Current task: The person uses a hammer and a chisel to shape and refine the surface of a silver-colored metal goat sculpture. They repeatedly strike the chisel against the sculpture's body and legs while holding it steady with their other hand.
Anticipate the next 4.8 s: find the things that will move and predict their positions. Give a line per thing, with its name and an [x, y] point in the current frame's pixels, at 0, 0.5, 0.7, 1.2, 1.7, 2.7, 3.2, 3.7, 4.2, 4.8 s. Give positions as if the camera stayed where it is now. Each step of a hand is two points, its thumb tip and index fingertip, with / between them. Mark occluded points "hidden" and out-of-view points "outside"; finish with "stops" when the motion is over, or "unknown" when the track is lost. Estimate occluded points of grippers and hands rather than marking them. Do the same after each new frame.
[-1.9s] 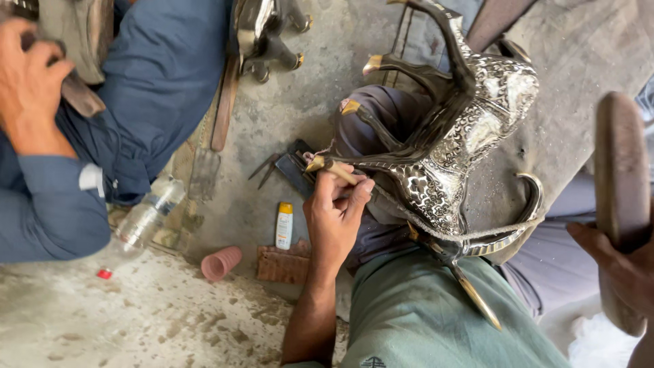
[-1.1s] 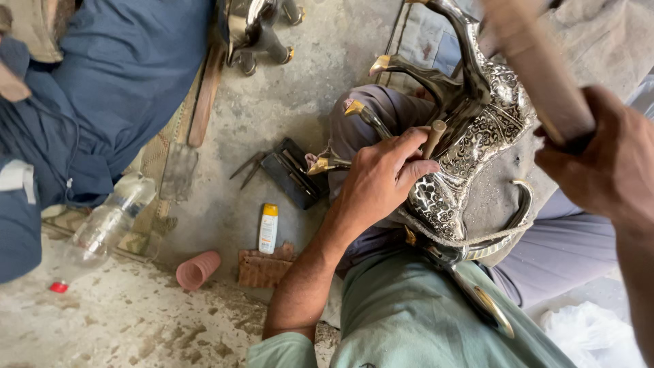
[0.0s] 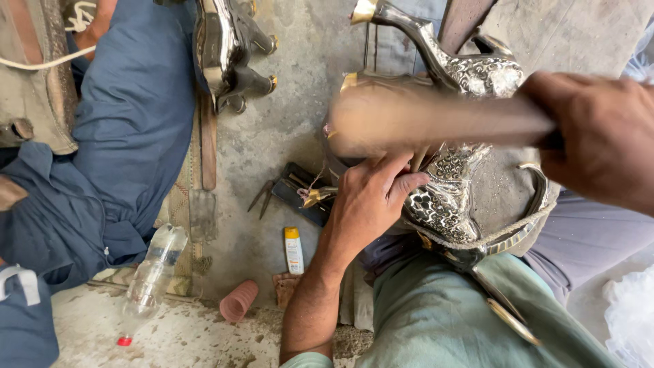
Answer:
wooden mallet stick: [470, 121] [477, 122] [498, 94] [519, 107] [507, 111] [514, 143] [608, 137] [584, 163] [534, 185] [626, 208]
small wooden-handled chisel: [418, 160] [424, 160] [421, 161] [430, 164] [431, 166] [435, 176] [461, 171] [468, 172] [463, 177] [462, 179]
left hand: [428, 176]/[417, 148] [431, 178]/[421, 152] [430, 183]/[423, 153] [440, 181]/[432, 153] [439, 182]/[434, 158] [442, 190]/[436, 169] [461, 187]/[466, 158] [460, 189]/[470, 160] [450, 189]/[470, 167] [440, 180]/[470, 163]
right hand: [544, 139]/[536, 97] [547, 160]/[543, 120] [542, 161]/[543, 119] [517, 167]/[546, 135] [531, 173]/[558, 142] [541, 196]/[562, 165] [564, 202]/[586, 174] [562, 214]/[594, 182] [560, 222]/[586, 183] [545, 228]/[565, 222]

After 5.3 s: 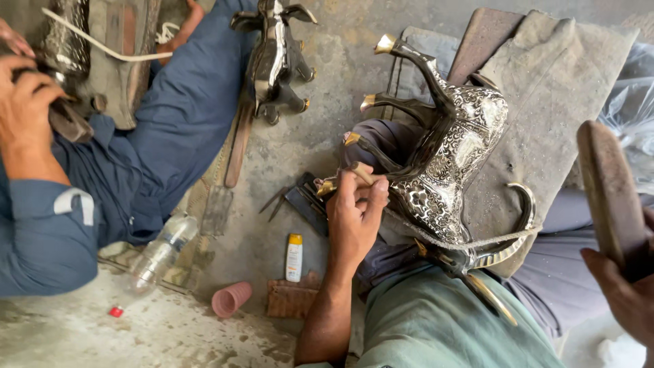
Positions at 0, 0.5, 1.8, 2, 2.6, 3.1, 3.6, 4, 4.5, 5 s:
wooden mallet stick: [615, 204] [541, 132] [575, 86] [483, 119] [475, 124] [506, 130] [434, 134] [555, 105] [507, 92] [529, 94]
small wooden-handled chisel: [370, 179] [377, 171] [395, 183] [390, 181] [395, 183] [396, 179] [397, 174] stops
left hand: [385, 181]/[374, 168] [394, 174]/[386, 168] [401, 179]/[394, 175] [401, 179]/[398, 174] [404, 180]/[406, 177] [401, 183]/[401, 180] [400, 179]/[395, 170] [413, 175]/[405, 162] stops
right hand: [588, 258]/[614, 233] [578, 151]/[553, 119] [487, 125]/[398, 84] [490, 129]/[416, 90] [468, 134]/[423, 95] [461, 142]/[406, 102] [474, 145]/[414, 111] [582, 98]/[563, 70] [570, 104]/[540, 76] [581, 104]/[553, 72]

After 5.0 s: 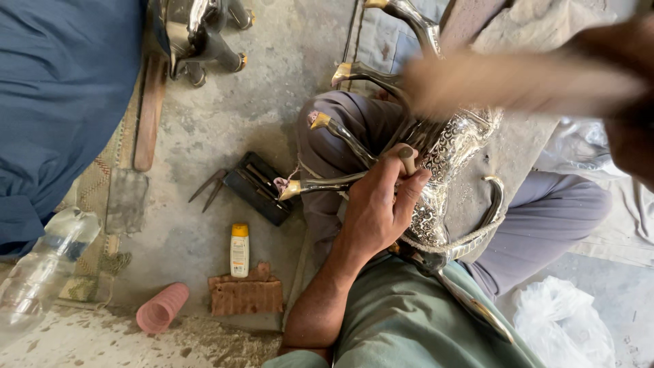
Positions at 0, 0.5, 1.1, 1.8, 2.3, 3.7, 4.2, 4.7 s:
wooden mallet stick: [536, 84] [535, 105] [524, 106] [545, 80] [527, 98] [566, 59] [501, 117] [502, 133]
small wooden-handled chisel: [410, 166] [408, 161] [392, 172] [351, 179] [392, 187] [395, 186] stops
left hand: [426, 174]/[414, 157] [423, 170]/[411, 144] [417, 174]/[404, 158] [376, 182]/[361, 162] [410, 190]/[396, 183] [414, 191]/[402, 179] stops
right hand: [588, 103]/[567, 65] [596, 119]/[579, 83] [564, 102]/[548, 70] [582, 90]/[544, 57] [570, 105]/[517, 55] [584, 115]/[532, 81] [551, 124]/[540, 71] [560, 129]/[534, 98]

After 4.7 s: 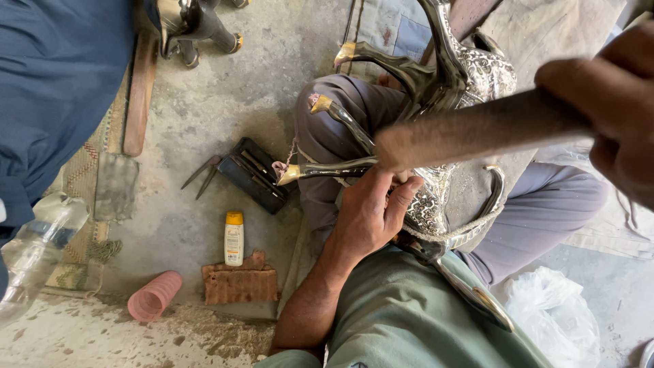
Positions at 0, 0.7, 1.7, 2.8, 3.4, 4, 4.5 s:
wooden mallet stick: [506, 125] [508, 140] [524, 86] [492, 118] [499, 120] [545, 187] [513, 150]
small wooden-handled chisel: [402, 178] [404, 174] [395, 165] [392, 164] [355, 172] [362, 175] [451, 163]
left hand: [419, 180]/[407, 170] [416, 180]/[407, 170] [411, 173]/[400, 160] [410, 176]/[400, 165] [379, 174]/[365, 170] [383, 184]/[366, 167] [451, 186]/[459, 149]
right hand: [565, 121]/[540, 89] [574, 139]/[544, 110] [583, 117]/[549, 80] [575, 129]/[553, 100] [533, 103]/[560, 83] [510, 212]/[521, 214] [490, 202]/[518, 196]

